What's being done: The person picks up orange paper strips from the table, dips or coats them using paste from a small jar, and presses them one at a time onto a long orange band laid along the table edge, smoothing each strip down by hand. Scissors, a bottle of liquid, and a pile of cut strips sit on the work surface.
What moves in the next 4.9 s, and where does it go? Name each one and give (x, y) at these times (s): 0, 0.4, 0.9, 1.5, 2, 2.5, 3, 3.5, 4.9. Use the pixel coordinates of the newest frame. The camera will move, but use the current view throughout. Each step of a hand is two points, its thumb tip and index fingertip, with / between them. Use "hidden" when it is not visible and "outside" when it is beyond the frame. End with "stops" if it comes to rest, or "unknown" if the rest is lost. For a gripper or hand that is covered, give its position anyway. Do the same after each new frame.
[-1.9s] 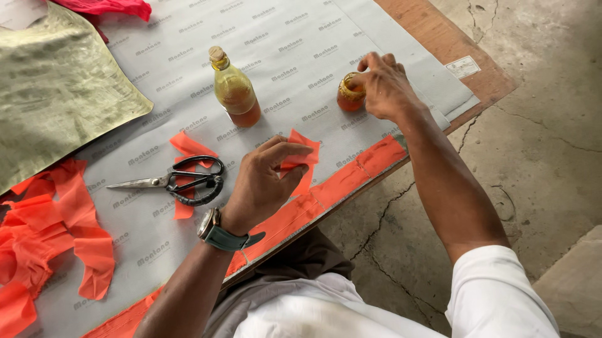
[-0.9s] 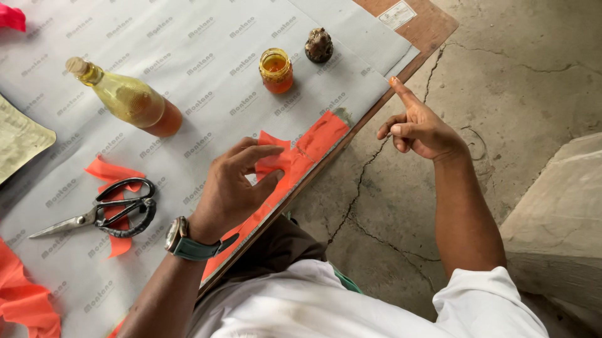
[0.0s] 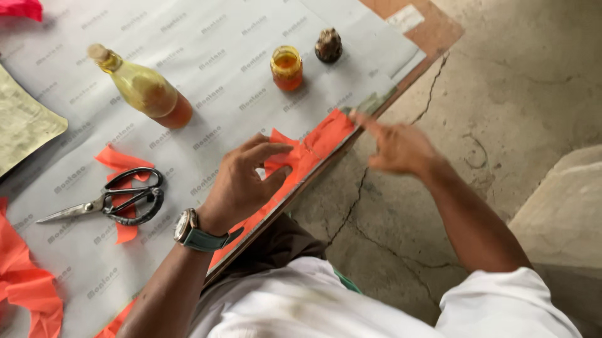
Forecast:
short orange paper strip: (282, 153) (272, 156) (256, 170) (260, 164) (269, 145) (260, 150) (267, 143) (264, 152) (254, 157)
left hand: (286, 171)/(289, 148) (281, 173)/(283, 152) (263, 189)/(265, 168) (269, 182)/(269, 162) (276, 158)/(276, 141) (268, 140)/(264, 129) (270, 154)/(271, 140) (270, 166)/(269, 149) (262, 170)/(259, 150)
right hand: (384, 149)/(366, 101) (366, 95)/(342, 74) (320, 61)/(290, 56) (419, 69)/(390, 61) (406, 115)/(397, 85) (390, 128)/(375, 86) (326, 59)/(295, 56) (336, 72)/(303, 67) (389, 128)/(377, 83)

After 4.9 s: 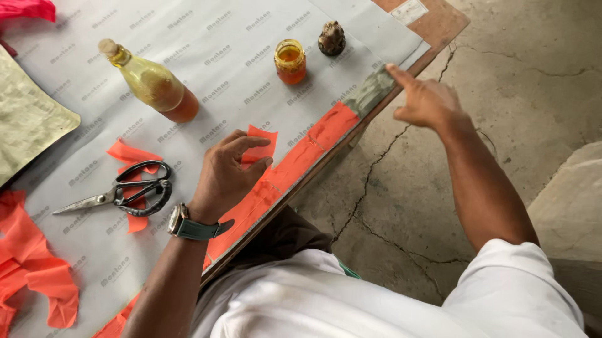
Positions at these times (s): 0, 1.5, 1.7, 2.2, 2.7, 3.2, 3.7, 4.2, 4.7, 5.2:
short orange paper strip: (260, 148) (264, 147) (265, 152) (268, 150) (269, 152) (339, 132) (369, 91) (374, 94) (369, 90) (366, 95)
left hand: (267, 161)/(265, 141) (271, 163)/(269, 144) (272, 167)/(270, 148) (275, 164)/(274, 145) (277, 165)/(277, 148) (339, 140)/(350, 116) (367, 102)/(355, 61) (363, 98)/(347, 74) (356, 99)/(337, 75) (354, 109)/(338, 77)
right hand: (394, 120)/(381, 75) (399, 119)/(372, 102) (412, 119)/(385, 92) (387, 126)/(375, 71) (399, 132)/(377, 91) (381, 113)/(381, 53) (389, 75)/(410, 24) (399, 69)/(420, 34) (390, 63)/(406, 35) (387, 79)/(403, 43)

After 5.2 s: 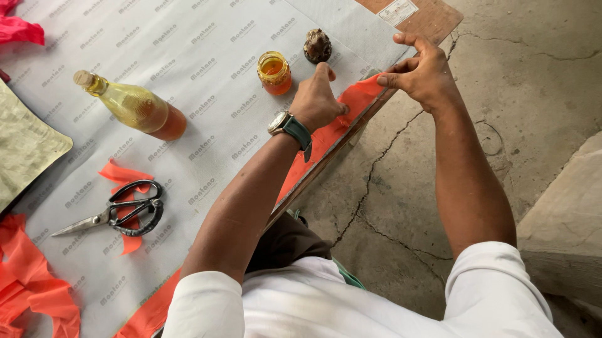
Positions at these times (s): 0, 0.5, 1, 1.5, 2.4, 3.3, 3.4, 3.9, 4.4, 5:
left hand: (348, 111)/(330, 79) (337, 103)/(336, 71) (340, 117)/(351, 118) (338, 125)/(351, 119) (333, 129)/(348, 122) (334, 131)/(353, 124) (335, 131)/(352, 127) (334, 133)/(354, 123) (326, 123)/(348, 115) (327, 131)/(350, 123)
right hand: (381, 78)/(397, 39) (379, 79)/(395, 42) (398, 70)/(414, 33) (378, 80)/(357, 40) (387, 53)/(385, 16) (399, 93)/(385, 51) (388, 97)/(375, 57) (403, 96)/(404, 46) (401, 93)/(394, 45) (409, 102)/(399, 52)

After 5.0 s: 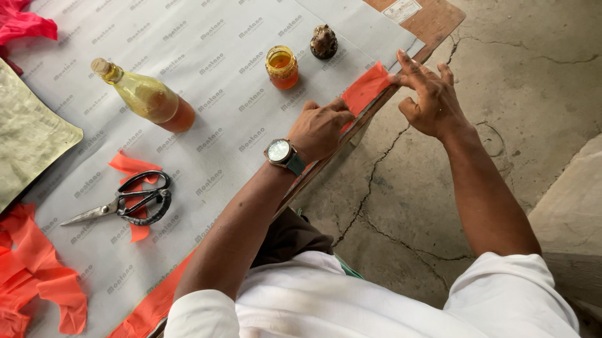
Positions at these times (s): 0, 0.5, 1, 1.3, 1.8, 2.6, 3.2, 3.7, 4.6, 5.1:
small glass paste jar: (282, 68) (282, 68) (282, 68) (282, 68) (363, 44) (376, 67) (412, 56) (380, 67) (365, 69) (365, 94)
left hand: (332, 127)/(354, 120) (332, 127)/(353, 121) (334, 128)/(354, 121) (334, 143)/(345, 134) (318, 150)/(316, 140) (351, 150)/(353, 119) (349, 147)/(353, 116) (349, 154)/(353, 119) (317, 147)/(332, 132) (319, 145)/(331, 138)
right hand: (413, 99)/(404, 50) (399, 95)/(389, 49) (400, 58)/(410, 3) (327, 62)/outside (351, 66)/outside (364, 89)/(387, 26) (386, 81)/(418, 20) (367, 87)/(392, 22) (348, 99)/(367, 28) (352, 111)/(376, 50)

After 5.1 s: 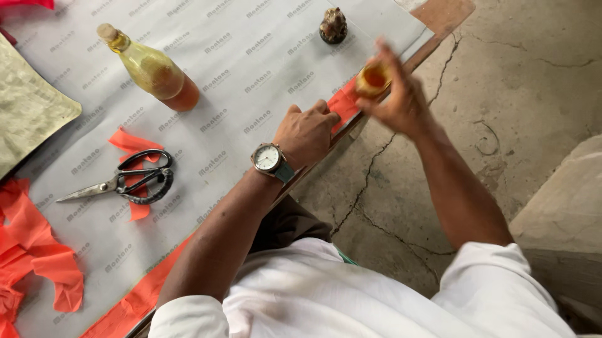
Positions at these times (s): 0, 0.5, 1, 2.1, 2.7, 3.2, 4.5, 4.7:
small glass paste jar: (373, 80) (371, 97) (360, 63) (377, 49) (384, 81) (384, 73) (391, 74) (389, 60)
right hand: (358, 99)/(386, 36) (361, 111)/(394, 45) (341, 94)/(358, 24) (352, 81)/(377, 12) (365, 102)/(399, 42) (375, 86)/(407, 23) (375, 88)/(412, 25) (367, 83)/(402, 16)

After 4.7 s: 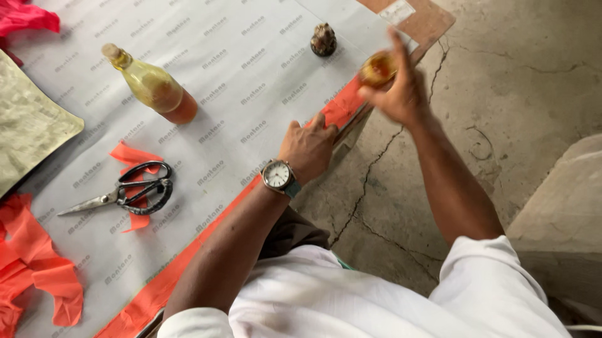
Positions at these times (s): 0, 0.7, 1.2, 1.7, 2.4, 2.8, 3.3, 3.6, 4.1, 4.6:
small glass paste jar: (378, 71) (347, 79) (369, 84) (373, 56) (361, 77) (351, 83) (204, 204) (164, 306) (175, 246) (253, 159)
dark crusted jar lid: (324, 39) (324, 39) (324, 39) (324, 39) (330, 42) (348, 64) (200, 186) (160, 291) (167, 234) (269, 150)
left hand: (324, 146)/(331, 133) (335, 165)/(334, 127) (342, 139)/(339, 118) (343, 145)/(339, 118) (338, 42)/(338, 15) (349, 68)/(352, 34) (230, 193)/(205, 162) (188, 286)/(160, 266) (200, 227)/(146, 207) (285, 186)/(220, 122)
right hand: (359, 94)/(387, 31) (336, 103)/(348, 39) (359, 100)/(381, 35) (354, 78)/(377, 13) (349, 92)/(390, 27) (336, 98)/(378, 28) (218, 222)/(204, 143) (185, 321)/(146, 272) (181, 291)/(163, 215) (261, 174)/(272, 101)

